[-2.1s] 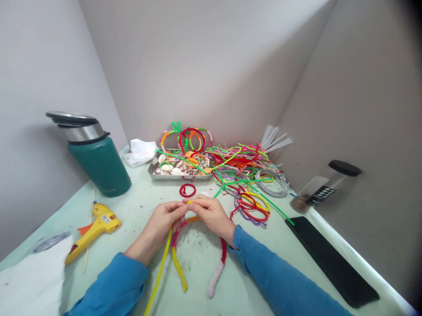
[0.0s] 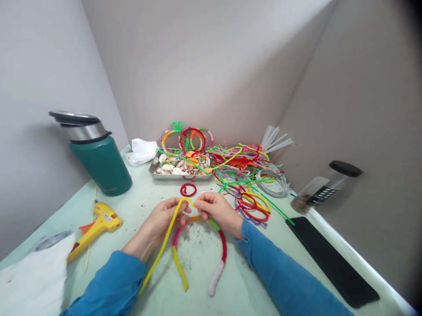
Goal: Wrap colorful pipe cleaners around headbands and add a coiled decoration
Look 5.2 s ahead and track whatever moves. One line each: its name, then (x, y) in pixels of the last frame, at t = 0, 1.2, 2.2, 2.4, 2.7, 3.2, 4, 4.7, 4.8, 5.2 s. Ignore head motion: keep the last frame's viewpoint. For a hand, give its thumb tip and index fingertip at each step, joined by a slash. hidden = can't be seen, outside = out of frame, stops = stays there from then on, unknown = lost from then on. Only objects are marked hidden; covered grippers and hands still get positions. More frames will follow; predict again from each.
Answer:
yellow pipe cleaner: (168, 233) (159, 196) (173, 178) (186, 170) (205, 177) (216, 186) (218, 196) (215, 199) stops
left hand: (190, 205)/(189, 207) (192, 211)/(191, 205) (192, 207)/(188, 212) (196, 208)/(191, 210) (192, 203)/(187, 206) (187, 200)/(188, 198) (188, 202)/(189, 202) (190, 204)/(190, 207) (190, 205)/(189, 209) (188, 202)/(185, 210)
right hand: (194, 203)/(198, 209) (191, 208)/(191, 214) (191, 203)/(190, 204) (193, 199)/(193, 202) (194, 199)/(193, 202) (192, 199)/(192, 200) (190, 203)/(193, 206) (188, 206)/(191, 210) (188, 206)/(191, 210) (189, 209)/(191, 212)

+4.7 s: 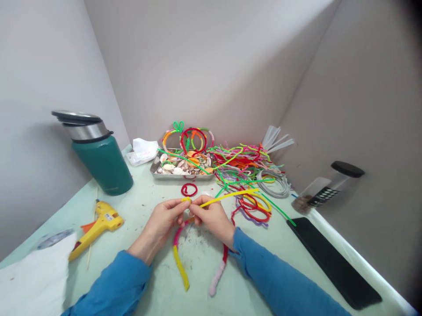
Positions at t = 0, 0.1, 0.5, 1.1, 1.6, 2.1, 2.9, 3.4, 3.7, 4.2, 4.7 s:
yellow pipe cleaner: (216, 199) (216, 199) (217, 200) (201, 183) (188, 185) (201, 188) (188, 204) (184, 197) (185, 198) stops
left hand: (191, 204)/(191, 207) (191, 205)/(190, 209) (189, 202)/(186, 210) (194, 209)/(194, 216) (195, 212)/(193, 220) (194, 212)/(188, 222) (194, 207)/(188, 217) (189, 199)/(188, 208) (191, 200)/(190, 208) (189, 200)/(188, 208) (189, 201)/(185, 209)
right hand: (189, 206)/(192, 210) (189, 206)/(192, 209) (190, 209)/(192, 211) (193, 203)/(197, 206) (194, 200)/(194, 202) (197, 209)/(189, 207) (195, 207)/(193, 209) (195, 205)/(189, 201) (195, 208)/(188, 204) (194, 206)/(190, 206) (193, 209)/(188, 208)

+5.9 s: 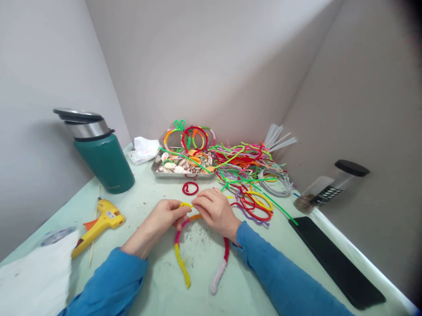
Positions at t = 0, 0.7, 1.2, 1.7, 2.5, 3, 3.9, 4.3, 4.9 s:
yellow pipe cleaner: (187, 205) (184, 199) (185, 198) (180, 198) (178, 198) (181, 202) (183, 210) (186, 211) (185, 207)
left hand: (193, 208)/(186, 218) (191, 201)/(188, 210) (192, 199)/(190, 207) (189, 197)/(187, 204) (188, 197)/(186, 205) (190, 203)/(184, 214) (192, 212)/(191, 225) (194, 215)/(190, 223) (194, 209)/(189, 221)
right hand: (197, 206)/(193, 205) (195, 206)/(188, 203) (194, 204)/(191, 204) (193, 206)/(188, 205) (192, 207)/(186, 207) (192, 206)/(192, 206) (191, 213)/(194, 211) (194, 208)/(195, 208) (195, 206)/(193, 206)

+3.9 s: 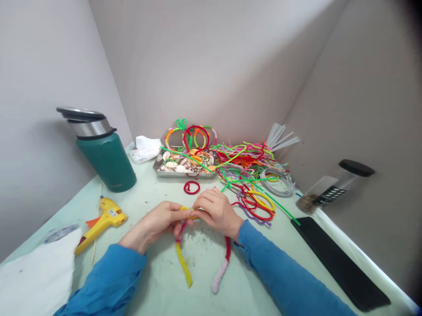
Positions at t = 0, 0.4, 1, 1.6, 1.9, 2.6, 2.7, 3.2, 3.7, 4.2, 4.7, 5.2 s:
yellow pipe cleaner: (185, 209) (188, 210) (186, 206) (181, 199) (180, 197) (179, 198) (179, 198) (177, 197) (177, 197) (184, 204) (184, 207) (183, 204)
left hand: (194, 212)/(193, 224) (196, 214)/(192, 222) (196, 209)/(191, 220) (191, 201)/(188, 210) (188, 198)/(187, 207) (188, 197)/(186, 206) (188, 197)/(185, 206) (188, 196)/(182, 203) (188, 197)/(182, 206) (194, 206)/(185, 217) (196, 210)/(191, 220) (195, 206)/(192, 217)
right hand: (193, 213)/(195, 210) (196, 207)/(197, 208) (197, 205)/(195, 206) (194, 206)/(187, 202) (193, 206)/(186, 199) (192, 207)/(184, 203) (192, 207)/(185, 204) (191, 208)/(184, 203) (193, 206)/(185, 204) (197, 204)/(192, 204) (197, 206)/(191, 206) (198, 204)/(195, 204)

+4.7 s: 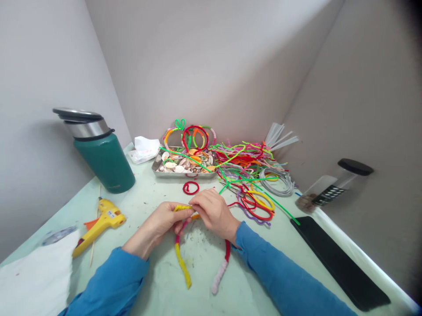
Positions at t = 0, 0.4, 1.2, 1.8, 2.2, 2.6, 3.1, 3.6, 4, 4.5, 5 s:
yellow pipe cleaner: (183, 208) (181, 205) (175, 200) (174, 200) (174, 200) (177, 201) (181, 208) (181, 208) (181, 206) (181, 204) (177, 201)
left hand: (195, 210)/(190, 221) (194, 207)/(191, 217) (189, 198)/(187, 209) (187, 197)/(185, 210) (186, 197)/(185, 210) (189, 201)/(185, 212) (193, 210)/(188, 223) (193, 210)/(193, 221) (193, 208)/(191, 219) (194, 206)/(192, 217) (191, 201)/(189, 211)

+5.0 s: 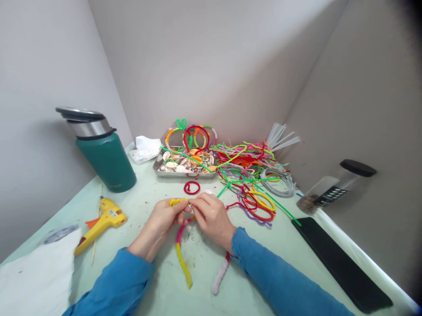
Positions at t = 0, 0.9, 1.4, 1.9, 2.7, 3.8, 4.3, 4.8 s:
left hand: (192, 201)/(190, 211) (189, 197)/(188, 210) (190, 199)/(188, 212) (194, 207)/(193, 220) (195, 208)/(193, 219) (197, 206)/(195, 214) (197, 208)/(195, 218) (198, 208)/(198, 205)
right hand: (194, 208)/(188, 205) (195, 207)/(190, 207) (195, 205)/(190, 207) (195, 207)/(191, 208) (198, 205)/(193, 204) (198, 200)/(197, 203) (196, 208)/(196, 204) (195, 200)/(194, 200)

